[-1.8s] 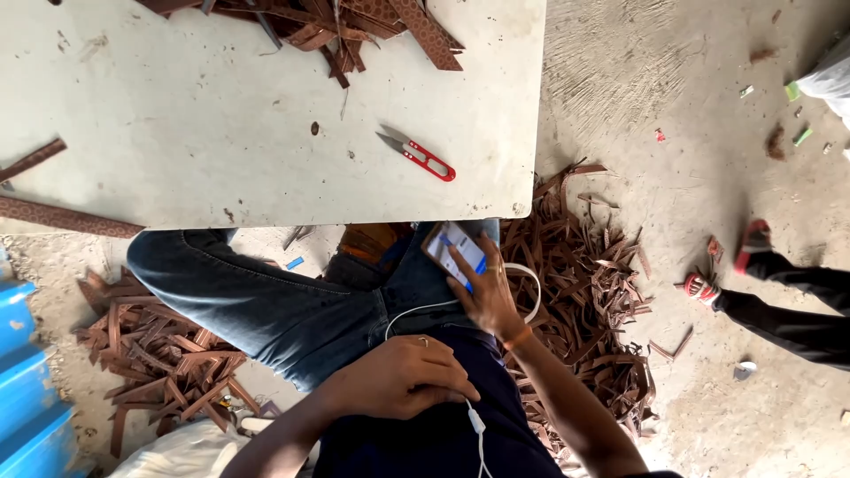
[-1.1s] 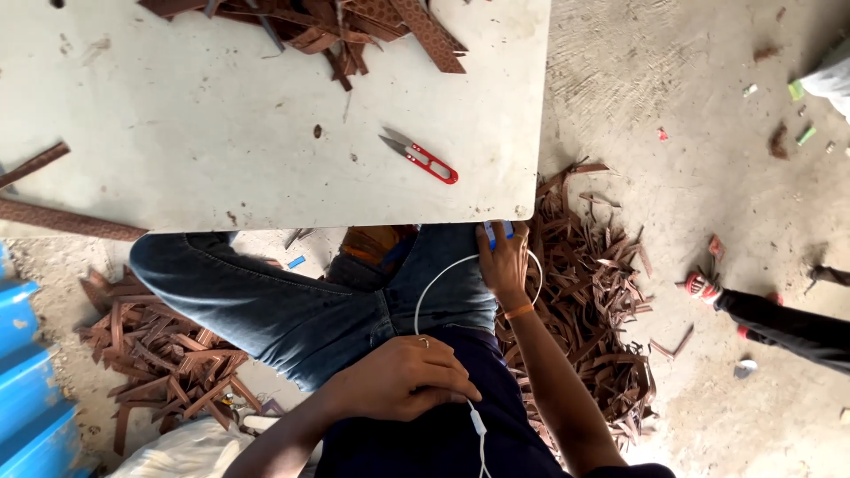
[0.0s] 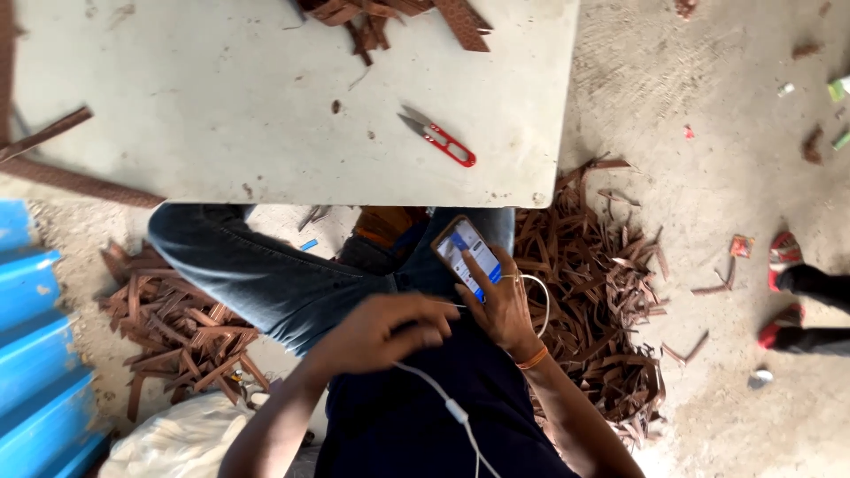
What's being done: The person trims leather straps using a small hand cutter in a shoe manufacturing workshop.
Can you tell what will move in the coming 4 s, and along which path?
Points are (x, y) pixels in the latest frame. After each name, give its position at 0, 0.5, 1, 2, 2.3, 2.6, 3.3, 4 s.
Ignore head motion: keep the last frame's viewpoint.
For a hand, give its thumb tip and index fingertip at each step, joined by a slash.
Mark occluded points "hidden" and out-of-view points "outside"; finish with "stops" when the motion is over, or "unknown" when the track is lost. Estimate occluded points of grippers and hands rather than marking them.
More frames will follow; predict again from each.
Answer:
smartphone in tan case: (469, 258) (384, 279) (387, 272) (376, 275) stops
left hand: (439, 343)/(454, 318) (374, 308)/(343, 233) (377, 290)/(354, 222) (370, 301)/(356, 229) (373, 301)/(360, 232) (373, 300)/(360, 232) (349, 298)/(338, 226) (354, 296)/(340, 227)
right hand: (460, 289)/(467, 251) (396, 312)/(384, 251) (411, 302)/(401, 245) (395, 321)/(382, 246) (379, 319)/(370, 249) (380, 323)/(369, 246) (425, 267)/(409, 264) (422, 265)/(408, 263)

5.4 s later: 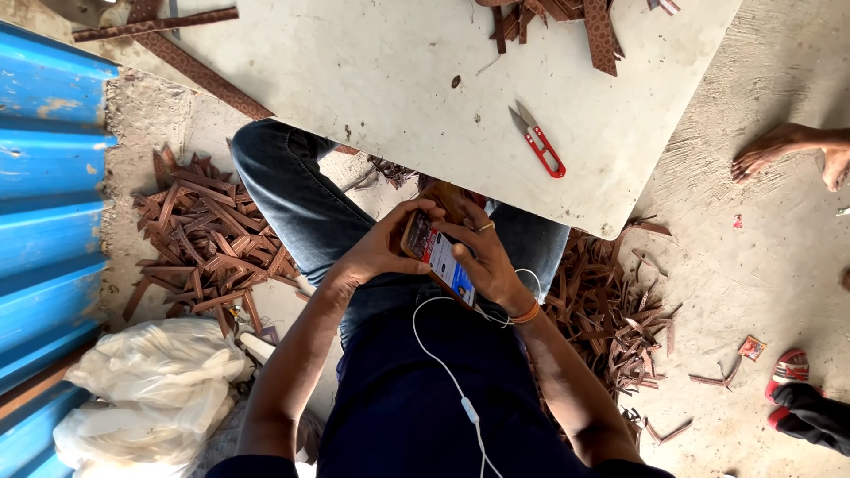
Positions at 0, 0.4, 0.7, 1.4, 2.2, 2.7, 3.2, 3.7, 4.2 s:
smartphone in tan case: (438, 258) (435, 261) (431, 257) (427, 225) (446, 211) (430, 206) (430, 217) (431, 223) (433, 228)
left hand: (426, 273)/(434, 206) (418, 278)/(430, 209) (414, 270)/(423, 205) (406, 222)/(403, 177) (420, 188)/(422, 189) (417, 186)/(409, 210) (415, 208)/(392, 220) (537, 304)/(546, 296) unknown
right hand: (455, 247)/(437, 227) (483, 246)/(460, 228) (480, 253)/(457, 237) (511, 244)/(498, 227) (502, 238)/(526, 215) (453, 233)/(445, 183) (447, 225)/(436, 189) (427, 242)/(431, 196) (444, 241)/(428, 201)

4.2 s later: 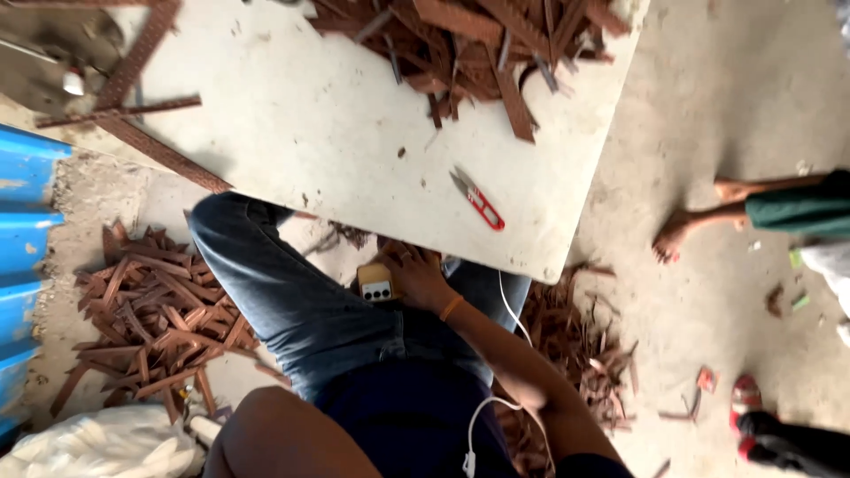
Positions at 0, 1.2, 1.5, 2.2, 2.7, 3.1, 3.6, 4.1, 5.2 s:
red-handled thread snips: (479, 200) (479, 200) (473, 189) (477, 191) (477, 189) (476, 191) (467, 198) (457, 205) (551, 263)
right hand: (399, 292)/(382, 254) (469, 215)/(483, 189) (464, 190)/(475, 170) (468, 191)/(478, 174) (472, 192)/(478, 176) (471, 193)/(478, 175) (479, 193)/(481, 175) (467, 190)/(483, 171) (560, 253)/(549, 253)

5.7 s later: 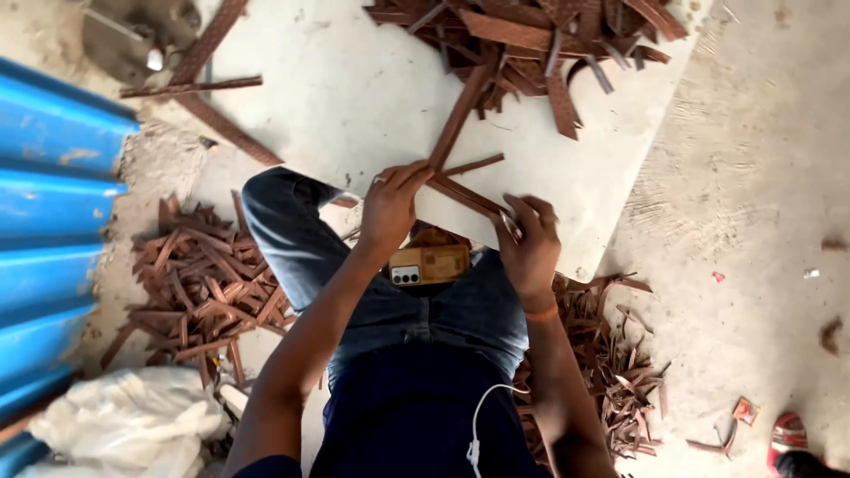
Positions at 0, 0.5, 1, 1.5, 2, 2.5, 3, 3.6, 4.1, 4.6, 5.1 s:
red-handled thread snips: (515, 227) (529, 218) (492, 195) (489, 201) (483, 199) (485, 198) (480, 197) (480, 197) (478, 199) (476, 201) (480, 210)
brown V-shaped leather strap: (437, 175) (452, 183) (454, 179) (454, 183) stops
left hand: (414, 187)/(430, 168) (448, 197)/(456, 182) (457, 194)/(456, 184) (454, 180)/(452, 181) (451, 187)/(454, 181) (450, 176)/(449, 177) (449, 177)/(449, 177) (449, 181)/(449, 182) (453, 187)/(451, 188) stops
right hand: (495, 214)/(507, 198) (510, 210)/(520, 196) (466, 196)/(470, 178) (478, 198)/(489, 190) (468, 194)/(486, 196) (473, 191)/(483, 189) (466, 192)/(479, 190) (468, 190)/(477, 193) (465, 193)/(479, 198) (462, 192)/(475, 196) (468, 201)/(479, 205)

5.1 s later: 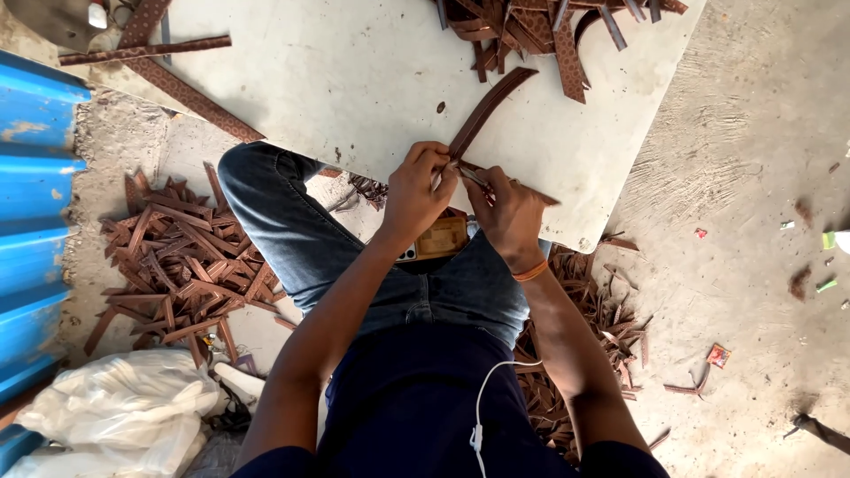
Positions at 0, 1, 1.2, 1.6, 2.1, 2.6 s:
red-handled thread snips: (483, 187) (481, 180) (482, 179) (474, 176) stops
left hand: (450, 167)/(445, 164) (442, 158)/(441, 156) (443, 160)/(440, 155) (434, 152)/(437, 155) (440, 160)/(437, 154) (432, 157)/(437, 156)

